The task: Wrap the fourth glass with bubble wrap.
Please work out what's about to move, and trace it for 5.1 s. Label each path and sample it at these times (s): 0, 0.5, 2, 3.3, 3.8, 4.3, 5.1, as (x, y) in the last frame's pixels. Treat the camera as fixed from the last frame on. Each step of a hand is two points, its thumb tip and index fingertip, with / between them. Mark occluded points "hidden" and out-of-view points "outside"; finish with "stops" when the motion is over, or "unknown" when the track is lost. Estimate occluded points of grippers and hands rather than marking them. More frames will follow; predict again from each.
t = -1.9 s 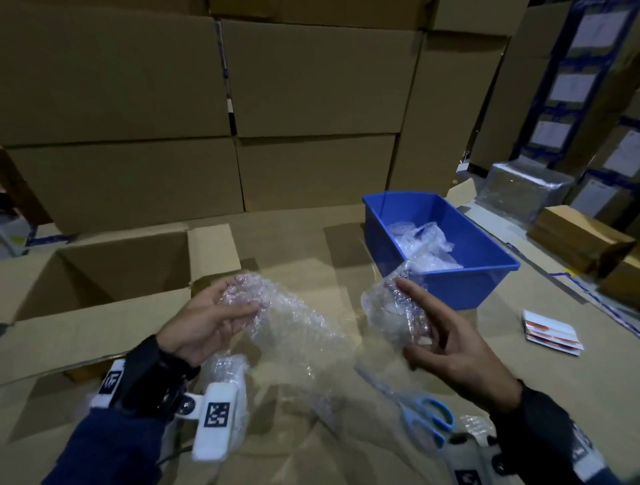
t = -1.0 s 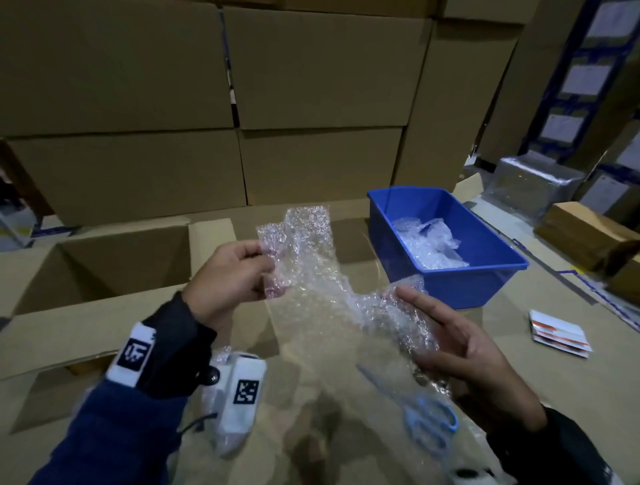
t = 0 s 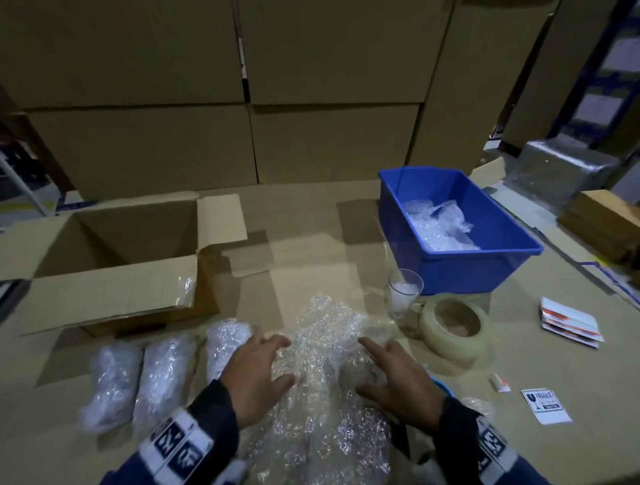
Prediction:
bubble wrap sheet: (320, 395) (326, 395) (327, 372) (350, 348) (342, 347) (326, 377) (350, 362)
small drinking glass: (403, 293) (405, 294) (311, 400) (343, 370) (336, 351) hidden hidden
left hand: (299, 373)/(294, 340) (287, 428)/(264, 396) (299, 415)/(287, 411) (312, 355)/(346, 328) (329, 357)/(325, 322) (322, 321)/(309, 296) (370, 350)/(335, 356)
right hand: (354, 384)/(359, 331) (398, 313)/(421, 296) (282, 392)/(322, 381) (334, 404)/(340, 352) (342, 372)/(347, 362) (327, 378)/(339, 362) (415, 367)/(392, 356)

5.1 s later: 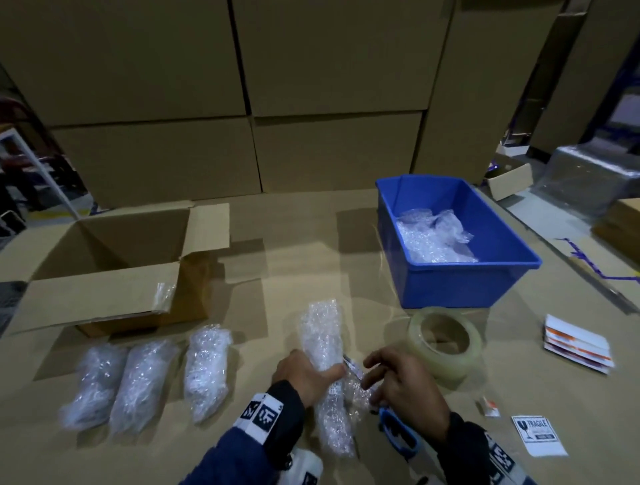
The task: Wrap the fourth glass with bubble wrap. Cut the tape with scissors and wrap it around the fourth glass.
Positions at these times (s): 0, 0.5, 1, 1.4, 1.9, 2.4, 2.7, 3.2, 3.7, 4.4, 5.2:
bubble wrap sheet: (328, 375) (303, 362) (275, 359) (247, 347) (258, 343) (266, 347) (267, 365) (274, 373) (278, 366) (283, 372) (281, 364)
left hand: (348, 363)/(314, 368) (322, 343)/(304, 345) (300, 333)/(292, 332) (272, 314)/(277, 337) (292, 347)/(281, 328) (299, 369)/(275, 329) (305, 381)/(284, 338) (306, 396)/(298, 338) (312, 392)/(298, 330) (306, 392)/(298, 328) (303, 379)/(284, 324)
right hand: (392, 384)/(367, 371) (377, 377)/(356, 359) (322, 365)/(314, 365) (290, 427)/(283, 363) (313, 379)/(307, 368) (316, 329)/(313, 321) (296, 332)/(292, 334) (301, 356)/(320, 316) (312, 335)/(315, 306) (313, 368)/(312, 371) (334, 349)/(340, 347)

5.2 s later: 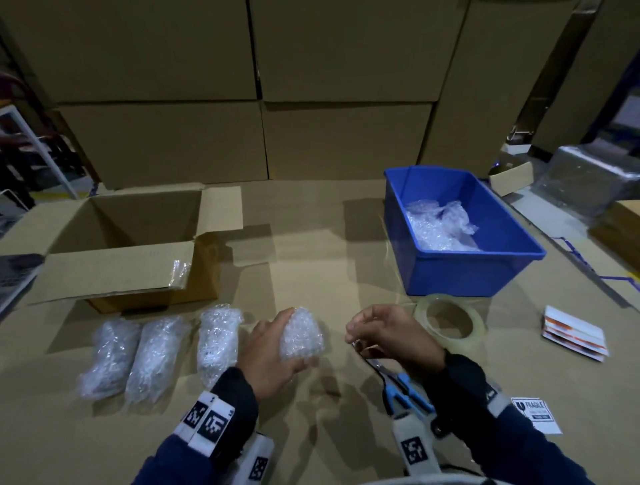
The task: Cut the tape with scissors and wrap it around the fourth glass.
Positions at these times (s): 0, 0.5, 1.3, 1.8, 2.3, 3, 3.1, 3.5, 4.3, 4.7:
bubble wrap sheet: (301, 338) (306, 338) (300, 333) (202, 331) stops
roll of clear tape: (450, 324) (448, 319) (404, 319) (341, 325) (301, 323) (300, 327) (302, 327) (303, 325) (298, 341) (307, 346)
left hand: (315, 357)/(297, 305) (308, 354)/(289, 319) (314, 359)/(273, 314) (342, 404)/(324, 296) (295, 390)/(313, 305) (269, 344)/(292, 303) (269, 340)/(291, 302) (273, 339)/(293, 301) (282, 341)/(315, 319) (270, 345)/(316, 339)
right hand: (347, 329)/(353, 327) (410, 340)/(427, 338) (409, 338)/(407, 331) (376, 349)/(355, 318) (333, 322)/(332, 287) (358, 303)/(344, 299) (361, 304)/(349, 300) (335, 331)/(339, 302) (333, 343)/(333, 319) (352, 331)/(342, 329)

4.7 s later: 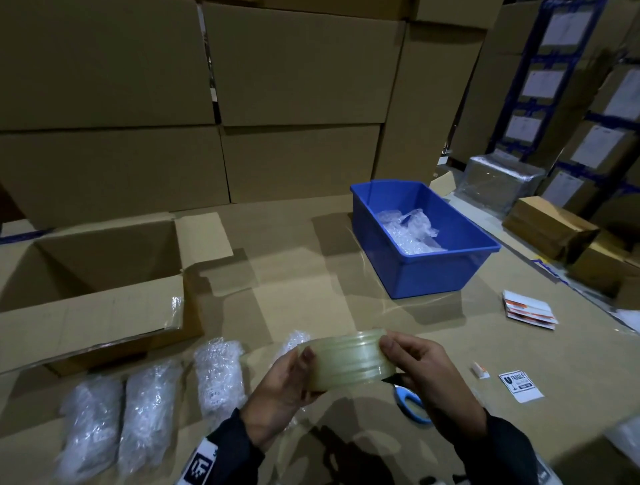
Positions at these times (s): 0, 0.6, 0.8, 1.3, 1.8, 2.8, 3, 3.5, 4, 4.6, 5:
roll of clear tape: (347, 360) (357, 355) (364, 359) (363, 363) (376, 373) (363, 360) (361, 355) (350, 336) (357, 347) (355, 382) (353, 381)
left hand: (314, 366)/(336, 355) (322, 351)/(331, 357) (334, 352)/(335, 345) (333, 377)/(346, 372) (365, 384)/(373, 378) (361, 387)/(366, 354) (360, 382)/(365, 349) (366, 384)/(371, 357) (363, 385)/(363, 356) (364, 406)/(361, 380) (360, 400)/(359, 376)
right hand: (378, 339)/(362, 340) (399, 330)/(368, 346) (400, 328)/(370, 347) (398, 325)/(370, 350) (405, 317)/(365, 344) (371, 367)/(375, 350) (370, 367)/(376, 364) (379, 338)/(369, 335) (371, 353)/(376, 334) (357, 389)/(367, 377) (358, 386)/(368, 382)

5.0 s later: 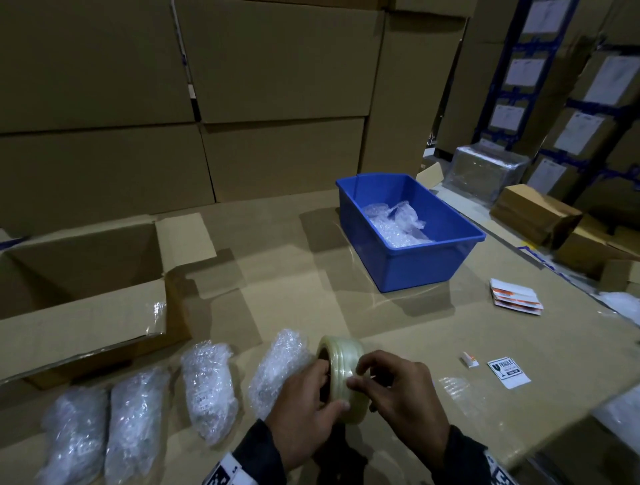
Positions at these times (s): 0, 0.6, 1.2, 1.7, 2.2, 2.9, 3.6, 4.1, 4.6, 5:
roll of clear tape: (342, 378) (336, 367) (360, 371) (362, 358) (353, 346) (353, 353) (331, 359) (330, 367) (353, 384) (344, 373)
left hand: (350, 397)/(348, 373) (341, 408)/(321, 318) (363, 383)/(330, 365) (350, 342)/(341, 339) (311, 340)/(335, 337) (302, 341)/(328, 345) (327, 369)/(314, 335) (327, 384)/(311, 336) (327, 385)/(326, 356) (327, 362)/(328, 340)
right hand: (348, 384)/(357, 379) (342, 403)/(347, 339) (369, 388)/(374, 330) (391, 349)/(389, 321) (384, 345)/(381, 319) (399, 337)/(382, 325) (377, 371)/(360, 330) (357, 396)/(348, 341) (382, 392)/(364, 345) (366, 402)/(363, 334)

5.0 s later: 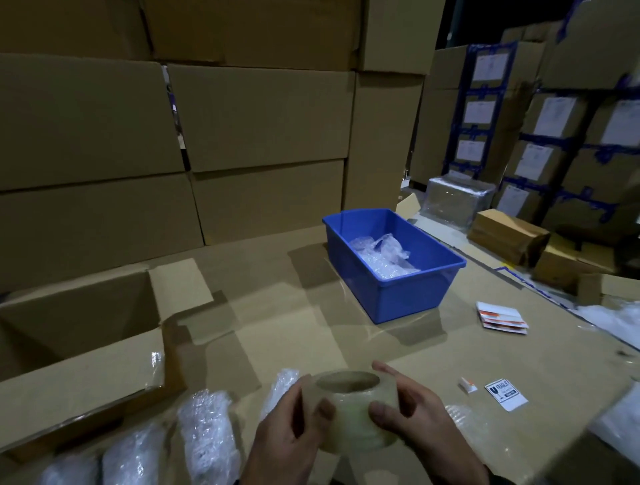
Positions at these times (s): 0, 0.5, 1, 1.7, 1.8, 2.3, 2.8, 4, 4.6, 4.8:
roll of clear tape: (350, 410) (338, 408) (334, 407) (330, 403) (329, 402) (338, 402) (340, 399) (327, 388) (322, 396) (320, 397)
left hand: (334, 399)/(331, 377) (334, 414)/(316, 370) (340, 403)/(314, 383) (335, 396)/(309, 381) (334, 395)/(308, 382) (348, 395)/(316, 387) (339, 390)/(314, 391) (303, 356)/(306, 352) (304, 361)/(299, 363) (303, 365)/(295, 369)
right hand: (376, 437)/(363, 368) (356, 409)/(352, 364) (364, 400)/(346, 382) (363, 397)/(342, 375) (363, 396)/(344, 374) (372, 390)/(350, 370) (376, 384)/(351, 365) (342, 408)/(344, 364) (332, 423)/(340, 377) (328, 409)/(345, 396)

